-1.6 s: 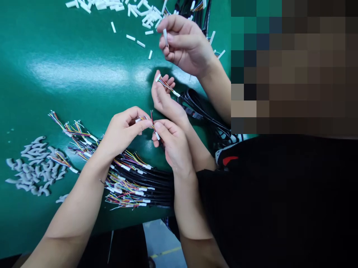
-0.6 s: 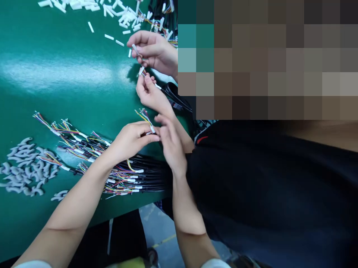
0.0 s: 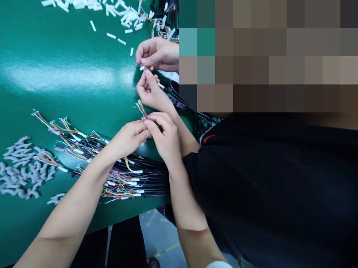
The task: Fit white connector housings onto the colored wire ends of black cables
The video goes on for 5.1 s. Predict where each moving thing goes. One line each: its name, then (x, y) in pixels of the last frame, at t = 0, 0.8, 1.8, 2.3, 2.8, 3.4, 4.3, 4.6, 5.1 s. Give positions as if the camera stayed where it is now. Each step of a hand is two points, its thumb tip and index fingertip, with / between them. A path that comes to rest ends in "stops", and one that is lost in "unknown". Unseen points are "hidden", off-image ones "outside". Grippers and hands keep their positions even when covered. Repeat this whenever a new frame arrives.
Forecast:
black cable with colored wire ends: (145, 121) (149, 126) (148, 126) (149, 126) (148, 126) (149, 125) (139, 122) (138, 121) (141, 122)
white connector housing: hidden hidden hidden hidden hidden hidden (126, 111) (125, 110) (134, 112)
left hand: (156, 130)/(148, 140) (155, 132)/(147, 140) (155, 131)/(148, 139) (156, 132)/(149, 139) (155, 132)/(148, 139) (153, 130)/(149, 139) (143, 113)/(139, 113) (142, 113)/(138, 114) (136, 111)/(142, 107)

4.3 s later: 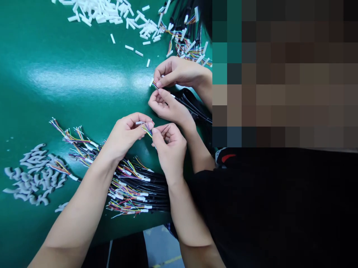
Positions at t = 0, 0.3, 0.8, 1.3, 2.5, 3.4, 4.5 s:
black cable with colored wire ends: (151, 135) (150, 134) (154, 135) (153, 134) (167, 138) stops
white connector housing: (139, 123) (138, 122) (147, 124) (147, 122) (152, 125) stops
left hand: (156, 126)/(152, 125) (156, 126)/(150, 125) (150, 123)/(155, 119) (154, 125)/(150, 116) (156, 129)/(154, 124) stops
right hand: (153, 128)/(155, 136) (152, 130)/(154, 137) (155, 127)/(156, 131) (158, 128)/(156, 132) (164, 129)/(160, 135) stops

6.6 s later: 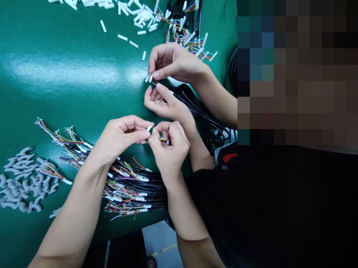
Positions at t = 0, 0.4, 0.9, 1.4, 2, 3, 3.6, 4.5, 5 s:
black cable with colored wire ends: (164, 139) (164, 140) (164, 141) (163, 140) (164, 140) (153, 140) (158, 137) (158, 139) (165, 136)
white connector housing: (149, 129) (149, 128) (149, 128) (148, 127) (149, 127) (142, 122) hidden hidden (149, 127)
left hand: (156, 134)/(153, 127) (154, 133)/(151, 127) (153, 132)/(150, 127) (153, 131)/(149, 126) (153, 131)/(149, 126) (145, 123)/(144, 120) (146, 124)/(148, 122) (152, 125)/(145, 130) (149, 125)/(152, 122)
right hand: (158, 129)/(156, 137) (158, 130)/(155, 138) (157, 130)/(155, 138) (157, 130)/(154, 138) (156, 130)/(154, 137) (144, 138)/(144, 135) (156, 130)/(157, 133) (147, 135)/(153, 131) (156, 131)/(155, 135)

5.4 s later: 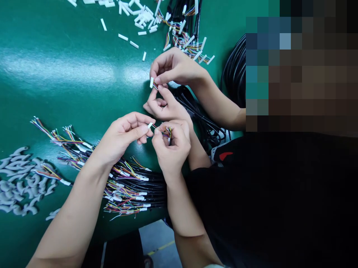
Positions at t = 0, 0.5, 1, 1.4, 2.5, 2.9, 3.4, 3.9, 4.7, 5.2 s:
black cable with colored wire ends: (168, 136) (170, 136) (169, 137) (169, 138) (158, 138) stops
white connector housing: (150, 125) (151, 126) (151, 127) (151, 129) (144, 121) stops
left hand: (153, 127)/(154, 122) (155, 126)/(154, 124) (157, 128)/(156, 126) (156, 131)/(155, 128) (146, 122)/(147, 120) stops

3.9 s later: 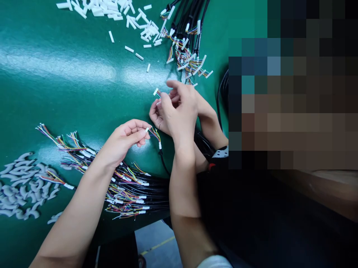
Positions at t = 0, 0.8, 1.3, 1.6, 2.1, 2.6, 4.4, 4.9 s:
right hand: (164, 98)/(163, 96) (161, 136)/(155, 137) (163, 137)/(161, 137) (158, 138)/(160, 139) (169, 134)/(164, 136) (161, 138)/(162, 137) unknown

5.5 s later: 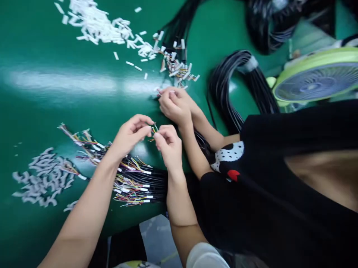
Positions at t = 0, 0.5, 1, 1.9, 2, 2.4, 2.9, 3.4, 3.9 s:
black cable with colored wire ends: (156, 134) (165, 140) stops
left hand: (155, 127)/(155, 125) (157, 128)/(150, 129) (154, 129)/(149, 131) (156, 130)/(154, 128) (157, 129)/(154, 128) (158, 129)/(154, 129) (158, 130)/(154, 129) (158, 130)/(155, 129) (158, 134)/(155, 132)
right hand: (155, 133)/(158, 139) (152, 139)/(154, 131) (155, 135)/(153, 135) (161, 133)/(159, 134) stops

